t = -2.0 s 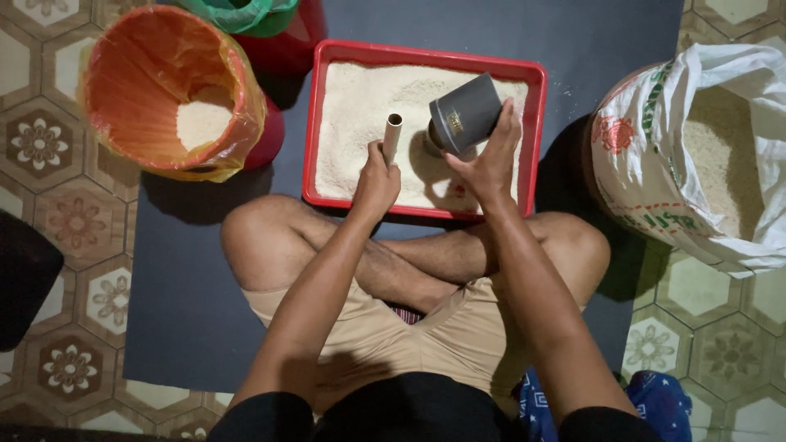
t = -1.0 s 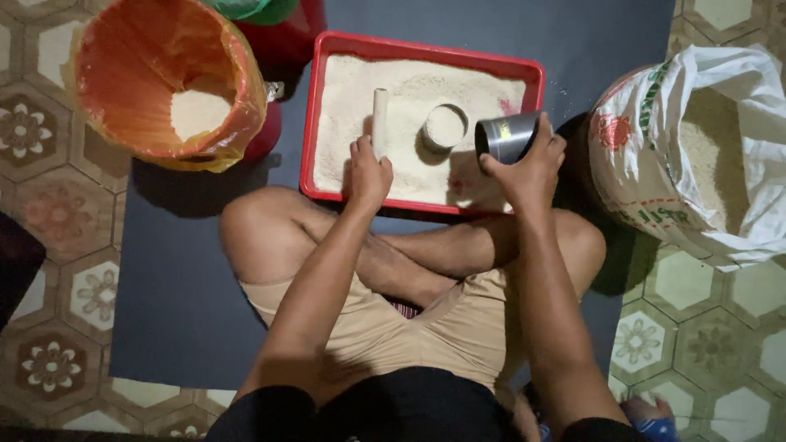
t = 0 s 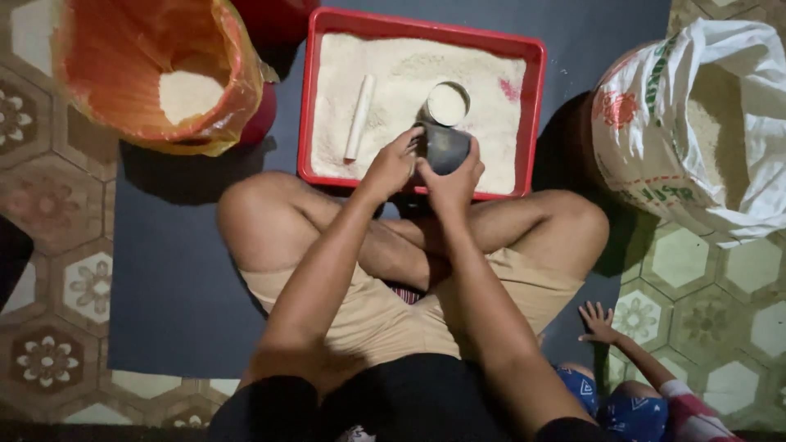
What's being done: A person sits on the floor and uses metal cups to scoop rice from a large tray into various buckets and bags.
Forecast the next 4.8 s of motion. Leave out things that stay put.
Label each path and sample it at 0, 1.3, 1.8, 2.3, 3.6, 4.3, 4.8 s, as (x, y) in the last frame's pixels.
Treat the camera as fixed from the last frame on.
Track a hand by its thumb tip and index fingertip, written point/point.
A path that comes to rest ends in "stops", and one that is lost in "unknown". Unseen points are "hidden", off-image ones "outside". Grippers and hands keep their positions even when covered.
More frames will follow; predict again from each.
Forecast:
large dark metal cup: (446, 147) (473, 84) (517, 88) (495, 106) (489, 113) (510, 106) (516, 101)
white leveling tube: (359, 117) (387, 111) (396, 116) (408, 128) (408, 98) (428, 91) (447, 108)
left hand: (408, 160)/(421, 126) (394, 149)/(380, 135) (403, 155)/(390, 130) (408, 152)/(398, 144) (415, 128)/(395, 105) (423, 125)/(412, 96) (431, 139)/(429, 111)
right hand: (416, 163)/(474, 137) (448, 136)/(492, 76) (475, 114)/(562, 80) (465, 122)/(534, 97) (461, 127)/(523, 97) (481, 114)/(550, 104) (484, 112)/(554, 103)

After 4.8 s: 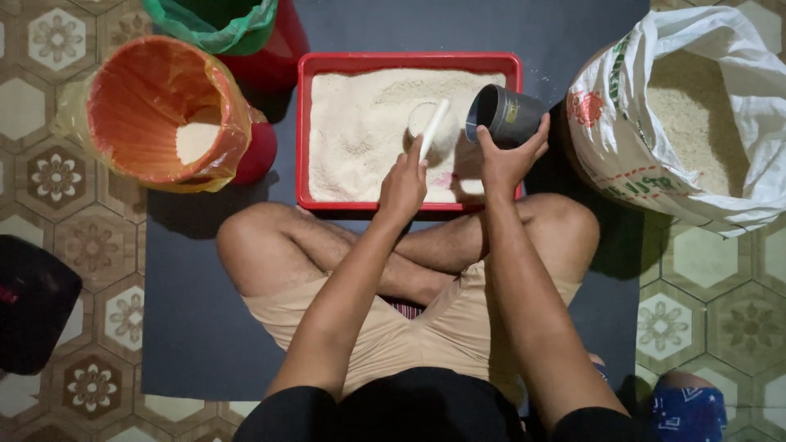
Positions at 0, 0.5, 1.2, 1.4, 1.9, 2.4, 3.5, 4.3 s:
large dark metal cup: (506, 117) (507, 116) (509, 114) (507, 113) (504, 116) (495, 118) (493, 122) (487, 125)
small steel cup: (429, 125) (429, 125) (429, 125) (429, 125) (429, 125) (429, 125) (323, 83) (162, 106)
white leveling tube: (431, 131) (416, 109) (444, 139) (439, 133) (398, 121) (420, 192) (411, 195) (411, 195)
left hand: (424, 162)/(420, 136) (410, 139)/(403, 116) (419, 164)/(429, 141) (419, 159)/(425, 135) (396, 154)/(385, 140) (407, 194)/(392, 167) (353, 93)/(283, 61) (123, 97)/(114, 110)

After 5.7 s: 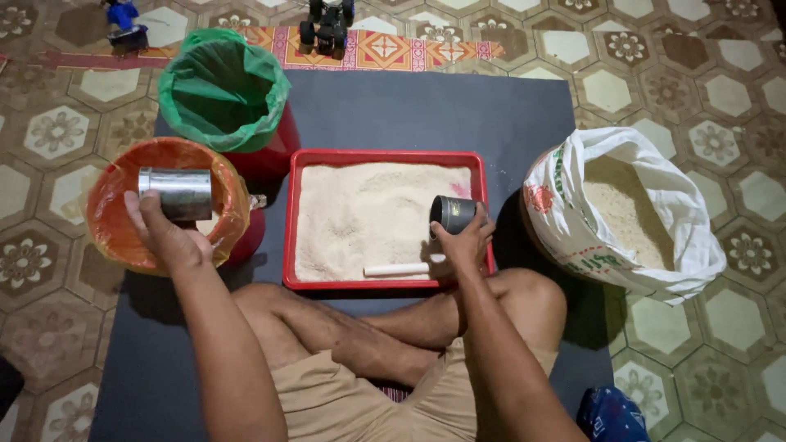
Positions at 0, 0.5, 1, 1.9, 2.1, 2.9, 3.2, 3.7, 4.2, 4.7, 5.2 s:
large dark metal cup: (454, 215) (452, 210) (450, 214) (399, 182) (377, 205) (434, 207) (389, 221) (447, 211) (462, 197) (449, 204) (439, 203)
small steel cup: (176, 195) (219, 182) (335, 237) (352, 235) (353, 236) (340, 241) (350, 236) (390, 212) (416, 215) (399, 224) (399, 224)
left hand: (148, 199)/(129, 189) (200, 175)/(169, 171) (325, 225)/(307, 232) (371, 252)/(328, 225) (374, 249)/(328, 230) (364, 255)/(318, 226) (373, 248)/(326, 222) (413, 237)/(378, 212) (416, 237)/(425, 233) (415, 258)/(414, 239) (415, 278)/(410, 241)
right hand: (434, 226)/(481, 202) (433, 221)/(480, 197) (433, 224)/(479, 200) (403, 211)/(421, 163) (385, 238)/(394, 185) (427, 227)/(462, 190) (382, 247)/(412, 203) (459, 213)/(493, 209) (447, 215)/(498, 191) (432, 226)/(481, 191) (423, 232)/(469, 190)

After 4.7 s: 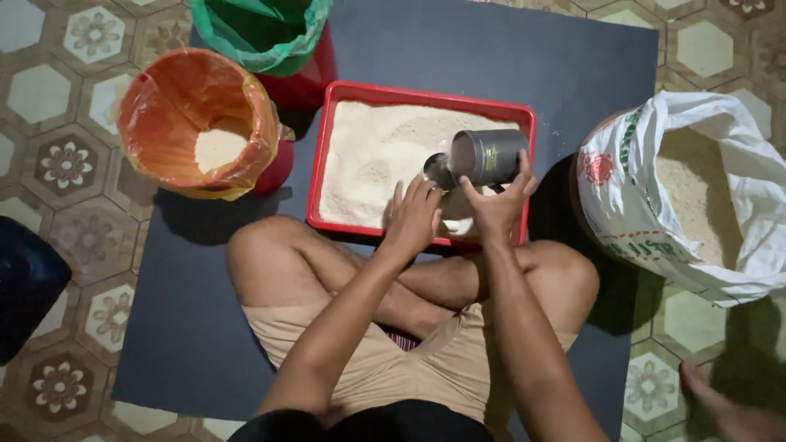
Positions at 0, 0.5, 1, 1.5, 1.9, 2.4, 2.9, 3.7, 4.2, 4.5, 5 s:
large dark metal cup: (489, 157) (481, 155) (474, 154) (474, 152) (502, 158) (495, 173) (487, 176) stops
left hand: (437, 212)/(440, 192) (434, 233)/(435, 193) (435, 230)/(431, 199) (433, 229)/(423, 222) (431, 231)/(421, 220) (427, 229)/(423, 217) (416, 228)/(413, 204) (407, 194)/(387, 165) (428, 193)/(417, 169) (440, 201)/(435, 181) (450, 253)/(450, 237)
right hand: (462, 181)/(525, 149) (451, 186)/(511, 147) (452, 191)/(499, 147) (451, 190)/(496, 154) (474, 177)/(538, 155) (512, 161)/(519, 174) (625, 330)/(639, 328) (504, 412)/(568, 386) (504, 377)/(562, 351) (525, 389)/(589, 359) (546, 430)/(615, 397)

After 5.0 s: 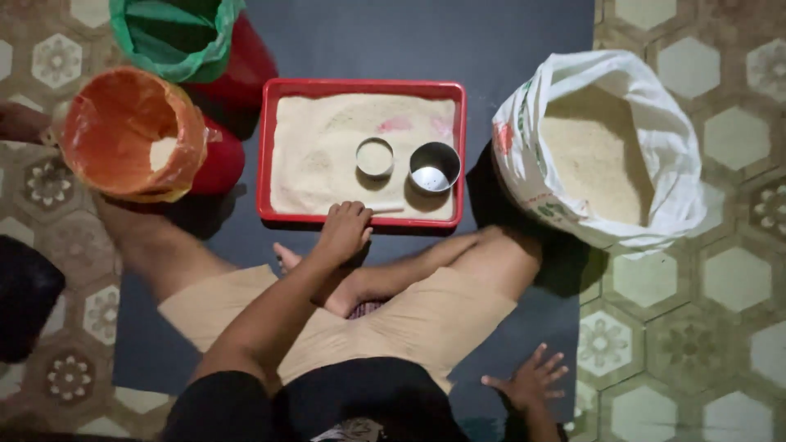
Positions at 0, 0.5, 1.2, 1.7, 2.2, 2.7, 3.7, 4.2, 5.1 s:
large dark metal cup: (432, 169) (432, 169) (421, 153) (440, 164) (434, 162) (427, 159) (427, 162) (429, 163) (372, 172)
left hand: (370, 229)/(369, 213) (367, 215)/(372, 201) (360, 213)/(359, 206) (360, 222)/(360, 209) (338, 188)/(333, 163) (300, 160)/(263, 135) (316, 127)/(314, 125) (353, 158)/(338, 117) (305, 173)/(285, 151)
right hand: (481, 379)/(547, 346) (500, 356)/(552, 332) (415, 163)/(446, 133) (468, 163)/(489, 163) (458, 155)/(455, 161) (438, 153)/(451, 159) (438, 161)/(450, 167) (437, 161)/(453, 163) (381, 180)/(405, 164)

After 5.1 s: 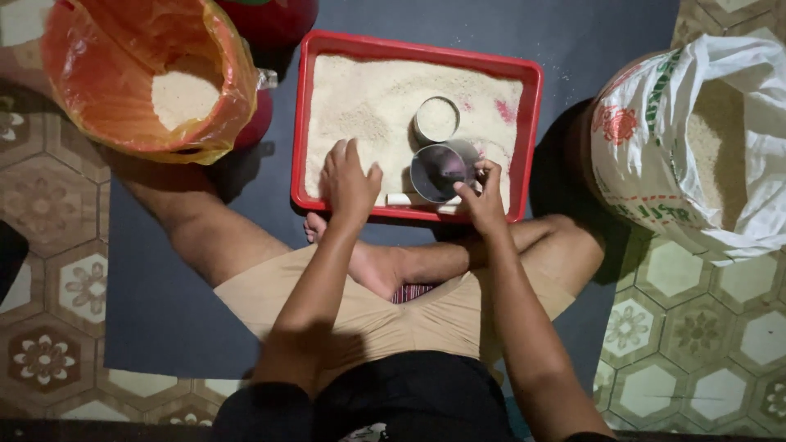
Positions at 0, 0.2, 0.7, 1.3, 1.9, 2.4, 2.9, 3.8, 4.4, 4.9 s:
large dark metal cup: (445, 171) (459, 171) (456, 168) (491, 159) (467, 105) (492, 84) (466, 98) (507, 143) (494, 146) (500, 145)
white leveling tube: (418, 199) (418, 199) (418, 199) (435, 201) (429, 209) (423, 205) (426, 192) (444, 177) (436, 154) (404, 133)
left hand: (376, 169)/(354, 142) (372, 169)/(343, 149) (413, 155)/(382, 147) (418, 206)/(418, 192) (420, 212)/(412, 202) (419, 211)/(408, 204) (410, 205)/(414, 184) (425, 195)/(418, 178) (429, 177)/(411, 165) (405, 162)/(394, 163)
right hand: (455, 181)/(478, 164) (453, 190)/(490, 160) (426, 192)/(475, 166) (473, 175)/(532, 160) (446, 153)/(494, 99) (457, 121)/(522, 66) (467, 145)/(486, 74) (492, 164)/(549, 141) (484, 166)/(534, 142) (508, 173)/(539, 140)

